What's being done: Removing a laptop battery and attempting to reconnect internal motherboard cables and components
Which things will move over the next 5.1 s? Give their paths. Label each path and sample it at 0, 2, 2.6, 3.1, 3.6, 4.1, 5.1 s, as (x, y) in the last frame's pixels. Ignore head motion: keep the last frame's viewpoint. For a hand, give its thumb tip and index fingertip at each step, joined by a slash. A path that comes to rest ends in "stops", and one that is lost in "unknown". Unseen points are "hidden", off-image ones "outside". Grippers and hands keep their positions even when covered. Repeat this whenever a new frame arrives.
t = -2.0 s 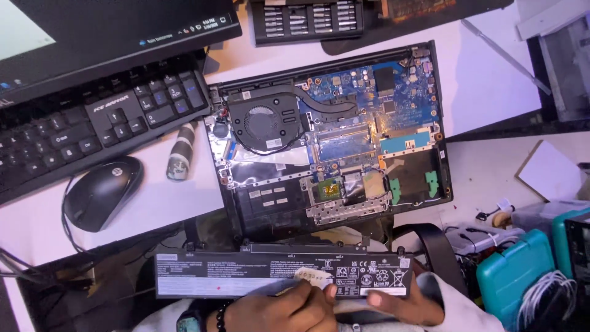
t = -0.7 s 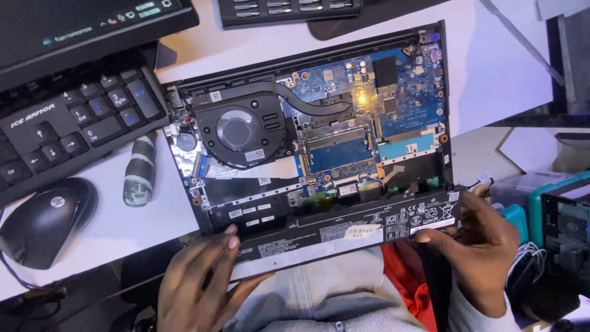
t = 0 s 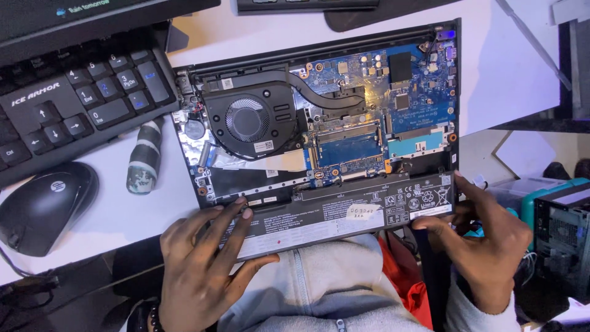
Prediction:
black laptop battery: (336, 217) outside outside outside outside outside outside
left hand: (276, 260)/(249, 215) (212, 223)/(195, 204) (222, 248)/(203, 215) (223, 244)/(207, 209) (224, 245)/(209, 209) (224, 245)/(195, 212) (218, 254)/(198, 215)
right hand: (415, 220)/(459, 178) outside outside outside outside outside (354, 42)/(358, 1)

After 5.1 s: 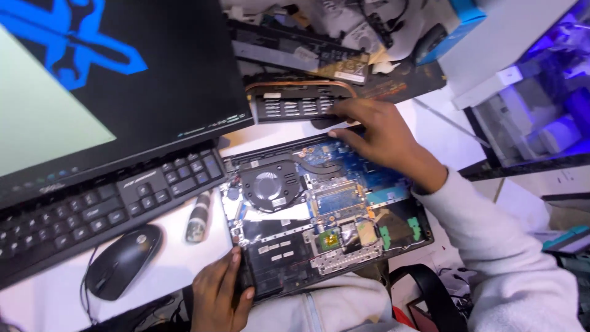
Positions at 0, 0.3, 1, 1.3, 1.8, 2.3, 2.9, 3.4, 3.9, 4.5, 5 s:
black screwdriver bit tray: (299, 108) (293, 107) (300, 128) (334, 214) (342, 205) (338, 204) (336, 201) (338, 201) (337, 202) (337, 201) (342, 201)
left hand: (250, 289)/(236, 254) (251, 289)/(242, 258) (252, 287)/(252, 262) (296, 276)/(283, 237) (318, 253)/(313, 222) (309, 245)/(310, 216) (307, 239)/(310, 214) (308, 239)/(311, 213) (309, 241)/(308, 212) (310, 245)/(315, 214) (304, 241)/(316, 217)
right hand: (332, 131)/(331, 111) (308, 123)/(313, 101) (325, 138)/(324, 125) (352, 229)/(344, 219) (349, 232)/(351, 221) (340, 237)/(339, 218) (350, 237)/(334, 224) (349, 237)/(341, 224) (336, 237)/(336, 209) (364, 224)/(365, 214) (382, 205)/(382, 202)

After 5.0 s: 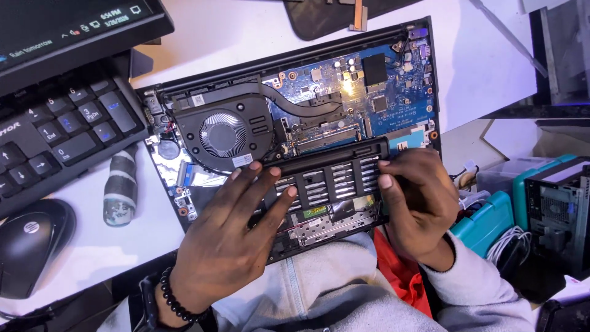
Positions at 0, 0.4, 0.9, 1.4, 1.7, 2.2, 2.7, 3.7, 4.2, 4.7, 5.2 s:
black screwdriver bit tray: (330, 177) (320, 176) (297, 209) (249, 217) (256, 203) (284, 208) (284, 213) (290, 213) (288, 214) (287, 214) (268, 212)
silver screwdriver bit: hidden hidden (311, 159) (236, 166) (248, 155) hidden hidden hidden hidden hidden (335, 114)
silver screwdriver bit: hidden hidden (319, 160) (246, 165) (256, 154) hidden hidden hidden hidden hidden (273, 163)
silver screwdriver bit: hidden hidden (327, 162) (255, 165) (265, 154) hidden hidden hidden hidden hidden (280, 163)
silver screwdriver bit: hidden hidden (334, 164) (263, 164) (273, 154) hidden hidden hidden hidden hidden (287, 164)
silver screwdriver bit: hidden hidden (341, 165) (271, 164) (279, 154) hidden hidden hidden hidden hidden (293, 164)
silver screwdriver bit: hidden hidden (302, 158) (228, 167) (240, 156) (279, 170) hidden hidden hidden hidden (259, 163)
left hand: (273, 223)/(291, 192) (307, 240)/(280, 180) (316, 270)/(257, 168) (269, 256)/(215, 162) (246, 235)/(221, 157) (273, 239)/(256, 167) (279, 239)/(258, 166) (285, 237)/(259, 162) (283, 236)/(260, 162) (275, 232)/(257, 162) (260, 233)/(231, 159)
right hand: (386, 175)/(386, 169) (356, 182)/(384, 141) (326, 221)/(342, 152) (338, 215)/(354, 173) (364, 188)/(373, 157) (302, 188)/(304, 171) (297, 181)/(288, 169) (297, 180)/(299, 174) (297, 174)/(306, 171) (324, 156)/(302, 152) (356, 110)/(352, 108)

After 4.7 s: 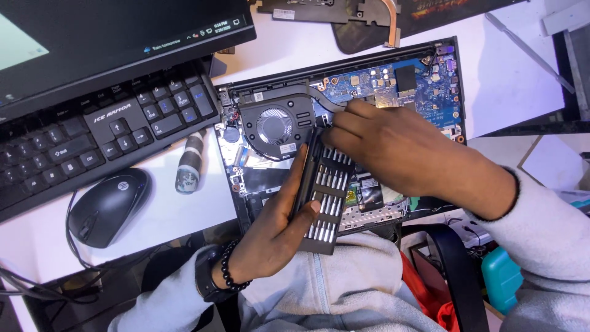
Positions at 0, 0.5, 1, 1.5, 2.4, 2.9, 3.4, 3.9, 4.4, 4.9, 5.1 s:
black screwdriver bit tray: (325, 191) (311, 183) (282, 192) (309, 203) (311, 202) (311, 202) (314, 202) (313, 198) (317, 201) (316, 201) (310, 197)
silver screwdriver bit: hidden (319, 143) (286, 154) (318, 165) (344, 158) hidden hidden hidden hidden hidden hidden
silver screwdriver bit: hidden (324, 143) (292, 154) (325, 165) (322, 166) (324, 167) (347, 159) (370, 152) hidden hidden hidden
silver screwdriver bit: hidden (331, 143) (299, 154) (330, 166) (326, 166) (330, 167) (330, 165) (330, 163) (337, 168) hidden hidden
silver screwdriver bit: hidden (335, 144) (304, 154) (336, 166) (331, 167) (334, 167) (334, 165) (334, 163) (341, 169) (335, 166) (333, 165)
silver screwdriver bit: hidden (307, 142) (273, 155) (306, 165) (305, 165) (308, 165) (314, 165) (308, 163) (315, 167) (317, 168) (306, 165)
left hand: (315, 203)/(303, 147) (305, 198)/(283, 140) (277, 210)/(249, 153) (303, 222)/(280, 161) (301, 219)/(281, 162) (305, 220)/(284, 166) (307, 220)/(289, 165) (304, 217)/(284, 163) (308, 220)/(291, 165) (308, 223)/(292, 167) (302, 219)/(281, 164)
right hand: (359, 147)/(340, 143) (390, 106)/(387, 104) (362, 156)/(361, 142) (345, 183)/(342, 172) (361, 146)/(357, 145) (369, 156)/(362, 148) (341, 161)/(331, 160) (381, 158)/(384, 150) (373, 170)/(351, 165) (348, 162)/(341, 165) (383, 149)/(373, 157)

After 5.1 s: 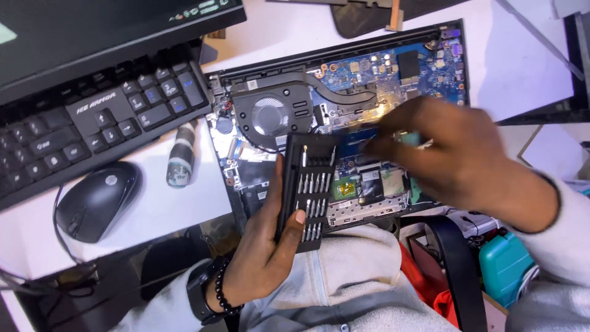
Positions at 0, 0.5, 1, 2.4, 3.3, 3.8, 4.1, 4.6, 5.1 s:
black screwdriver bit tray: (308, 190) (311, 191) (313, 195) (309, 201) (310, 203) (308, 206) (302, 199) (309, 196) (314, 206)
silver screwdriver bit: (304, 156) (309, 157) (318, 162) hidden hidden (309, 143) hidden hidden hidden
left hand: (300, 213)/(277, 155) (303, 214)/(282, 156) (305, 216)/(290, 159) (300, 218)/(285, 158) (300, 223)/(285, 165) (301, 224)/(288, 160) (296, 219)/(276, 157) (300, 215)/(283, 153) (308, 228)/(292, 160)
right hand: (386, 140)/(375, 148) (381, 152)/(374, 140) (353, 159)/(351, 164) (336, 172)/(313, 158) (324, 171)/(329, 161) (336, 175)/(314, 160) (385, 127)/(374, 132) (392, 150)/(396, 140) (351, 196)/(355, 153)

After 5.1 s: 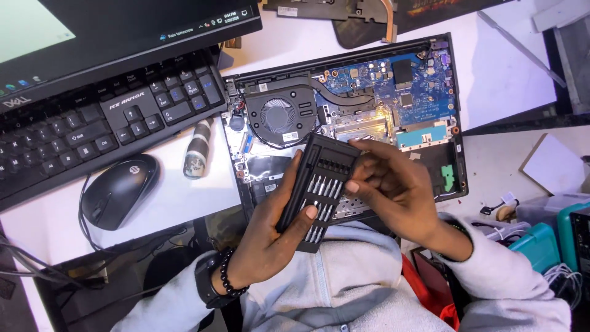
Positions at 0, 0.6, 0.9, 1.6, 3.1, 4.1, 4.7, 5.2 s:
black screwdriver bit tray: (318, 191) (311, 187) (319, 185) (315, 180) (306, 174) (309, 176) (302, 177) (309, 173)
silver screwdriver bit: hidden hidden hidden hidden (313, 171) hidden (358, 131) hidden
left hand: (312, 208)/(298, 151) (311, 209)/(287, 150) (316, 207)/(301, 153) (313, 203)/(294, 153) (304, 201)/(276, 150) (305, 203)/(288, 153) (301, 201)/(276, 149) (307, 200)/(283, 147)
right hand: (351, 186)/(355, 146) (352, 189)/(335, 177) (351, 190)/(341, 182) (350, 191)/(338, 176) (344, 174)/(328, 166) (329, 170)/(329, 171) (369, 122)/(370, 118) (368, 147)/(355, 140)

